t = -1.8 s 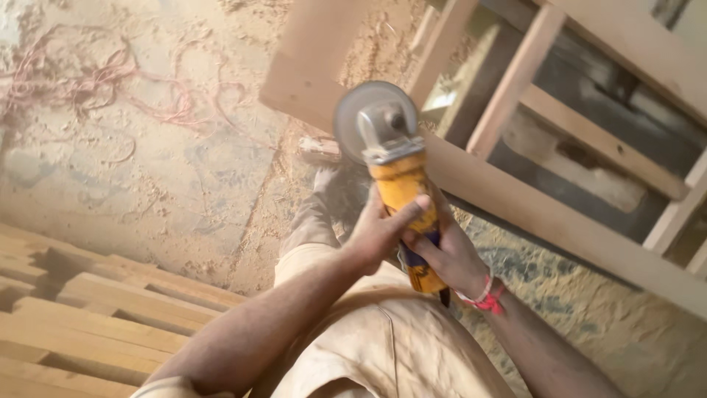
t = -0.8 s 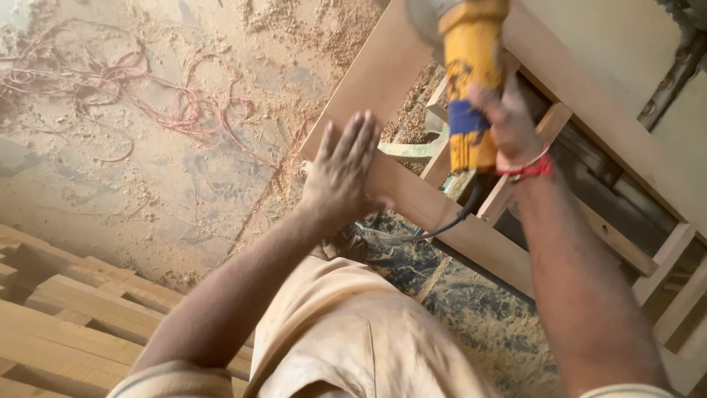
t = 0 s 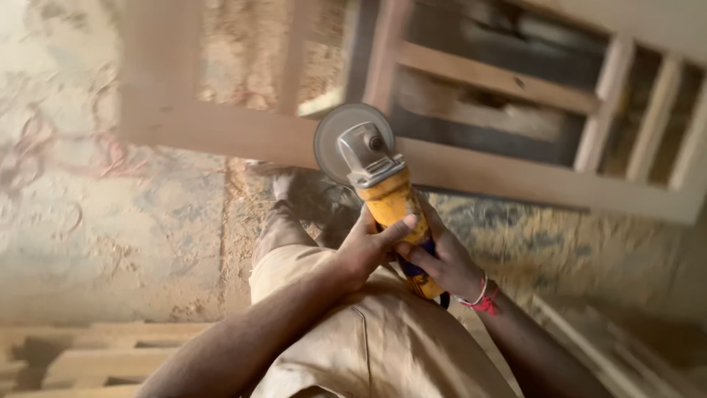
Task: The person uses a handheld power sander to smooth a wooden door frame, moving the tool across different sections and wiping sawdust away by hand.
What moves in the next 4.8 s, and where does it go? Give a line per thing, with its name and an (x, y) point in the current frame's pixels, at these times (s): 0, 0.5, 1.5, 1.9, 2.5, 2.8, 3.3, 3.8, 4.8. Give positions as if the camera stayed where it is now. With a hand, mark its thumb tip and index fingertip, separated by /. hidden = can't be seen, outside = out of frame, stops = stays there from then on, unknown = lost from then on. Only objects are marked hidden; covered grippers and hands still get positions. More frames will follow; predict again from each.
yellow handheld power sander: (387, 199) (539, 235) (631, 234) (655, 128) (629, 219) (572, 270) (645, 165) (657, 101) (458, 40)
left hand: (410, 218)/(397, 196) (568, 257)/(536, 238) (652, 251)/(607, 237) (679, 143)/(639, 137) (646, 240)/(610, 222) (599, 295)/(582, 282) (646, 177)/(616, 174) (679, 109)/(630, 114) (473, 41)/(462, 45)
right hand: (399, 245)/(411, 188) (537, 272)/(545, 242) (636, 262)/(636, 241) (650, 159)/(649, 144) (639, 249)/(634, 225) (574, 301)/(575, 279) (659, 191)/(654, 173) (655, 132)/(660, 114) (469, 80)/(473, 37)

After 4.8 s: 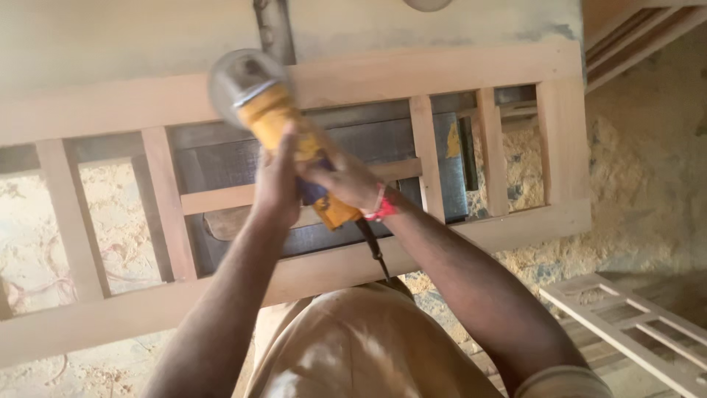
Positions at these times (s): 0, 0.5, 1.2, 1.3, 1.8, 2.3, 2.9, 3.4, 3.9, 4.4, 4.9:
yellow handheld power sander: (278, 130) (447, 108) (612, 136) (606, 164) (588, 114) (485, 106) (337, 128) (416, 100) (589, 93) (574, 185) (551, 299)
left hand: (288, 129)/(296, 126) (470, 110)/(469, 113) (645, 149)/(611, 154) (622, 182)/(590, 179) (609, 129)/(559, 129) (497, 121)/(475, 123) (350, 142)/(343, 136) (430, 116)/(423, 108) (619, 103)/(577, 109) (599, 209)/(569, 203) (578, 329)/(565, 328)
right hand: (300, 167)/(299, 117) (466, 142)/(463, 106) (625, 171)/(618, 147) (630, 203)/(606, 172) (591, 147)/(590, 123) (486, 153)/(497, 114) (348, 174)/(351, 124) (440, 140)/(435, 95) (599, 130)/(594, 106) (593, 227)/(587, 196) (560, 339)/(560, 308)

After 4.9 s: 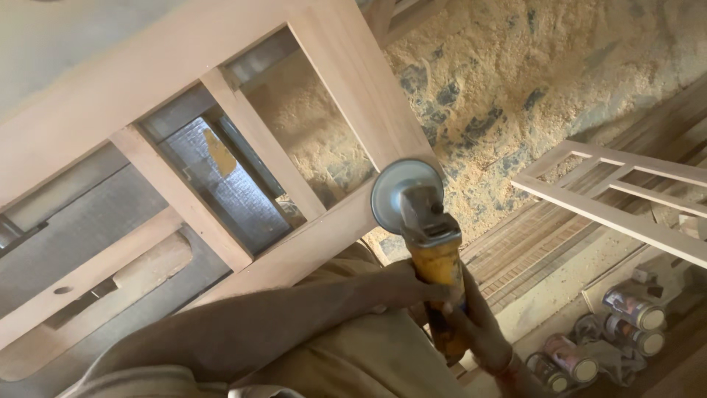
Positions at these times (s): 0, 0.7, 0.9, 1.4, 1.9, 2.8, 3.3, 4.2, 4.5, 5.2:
yellow handheld power sander: (434, 260) (364, 47) (407, 106) (439, 267) (419, 249) (282, 309) outside outside outside outside
left hand: (454, 292)/(453, 286) (370, 46)/(367, 54) (416, 115)/(405, 112) (462, 290)/(449, 271) (443, 263)/(431, 237) (300, 328)/(299, 291) outside/(185, 370) outside outside outside
right hand: (447, 302)/(453, 259) (357, 93)/(378, 45) (394, 162)/(418, 122) (443, 319)/(458, 270) (432, 295)/(452, 241) (310, 367)/(306, 293) outside/(176, 379) outside outside outside

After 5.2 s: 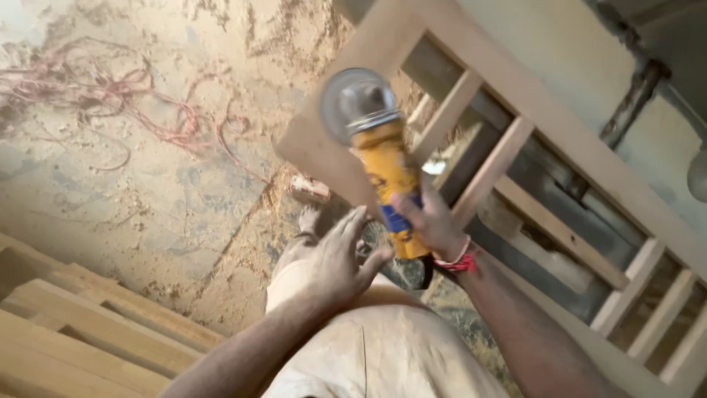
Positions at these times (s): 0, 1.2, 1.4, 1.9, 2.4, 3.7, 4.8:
yellow handheld power sander: (383, 158) (612, 373) (637, 392) (567, 346) (396, 213) (503, 90) (663, 208)
left hand: (388, 255)/(358, 209) (513, 315)/(552, 283) (532, 330)/(577, 299) (442, 270)/(437, 228) (413, 229)/(419, 231) (526, 93)/(509, 94) (703, 224)/(671, 215)
right hand: (391, 197)/(395, 161) outside/(602, 372) outside/(624, 394) (561, 384)/(567, 357) (415, 259)/(426, 213) (514, 129)/(515, 101) (665, 246)/(657, 223)

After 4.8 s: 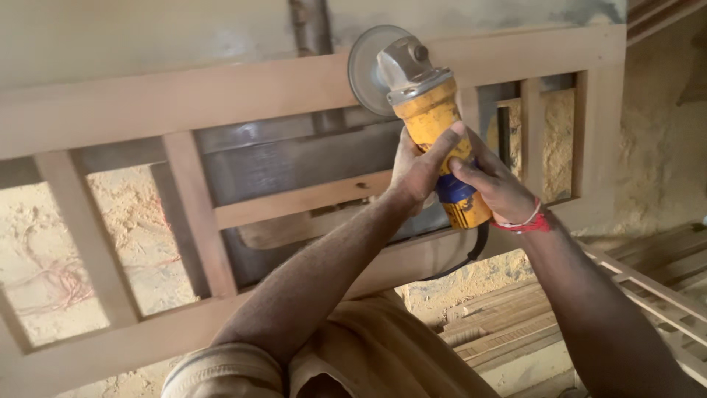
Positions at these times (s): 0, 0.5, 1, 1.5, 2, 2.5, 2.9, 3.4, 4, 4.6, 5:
yellow handheld power sander: (431, 122) (553, 95) (639, 84) (533, 97) (471, 101) (623, 98) (501, 100) (355, 135) (104, 190) (75, 216) (215, 170)
left hand: (458, 127)/(448, 117) (588, 105)/(566, 108) (664, 94)/(636, 109) (552, 106)/(514, 107) (489, 111)/(478, 117) (478, 126)/(464, 40) (496, 193)/(453, 153) (375, 145)/(366, 141) (104, 198)/(133, 182) (70, 231)/(107, 205) (222, 186)/(232, 170)
right hand: (455, 163)/(451, 123) (572, 135)/(556, 107) (653, 117)/(635, 102) (539, 143)/(544, 108) (463, 165)/(499, 102) (599, 138)/(617, 105) (493, 160)/(511, 98) (370, 199)/(370, 131) (151, 241)/(123, 175) (138, 264)/(121, 199) (259, 227)/(243, 168)

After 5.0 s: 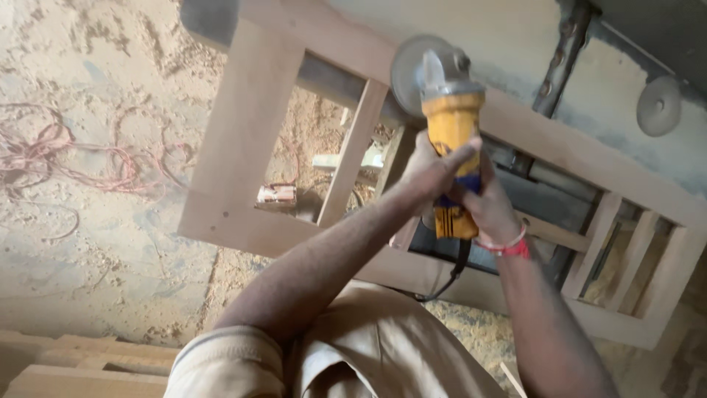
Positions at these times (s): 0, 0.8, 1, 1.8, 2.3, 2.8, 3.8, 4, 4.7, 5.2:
yellow handheld power sander: (452, 127) (336, 238) (330, 261) (455, 190) (458, 192) (421, 284) (523, 317) (466, 296) (447, 230) (524, 262)
left hand: (477, 142)/(450, 135) (360, 259)/(344, 231) (357, 285)/(346, 256) (483, 213)/(474, 200) (489, 215)/(478, 203) (450, 315)/(435, 289) (349, 255)/(312, 181) (419, 340)/(397, 317) (472, 251)/(447, 232) (555, 291)/(523, 263)
right hand: (444, 188)/(461, 140) (352, 300)/(354, 255) (354, 322)/(359, 275) (467, 249)/(473, 198) (466, 254)/(471, 202) (438, 348)/(448, 286) (509, 363)/(523, 324) (462, 351)/(475, 296) (441, 289)/(469, 231) (515, 318)/(541, 264)

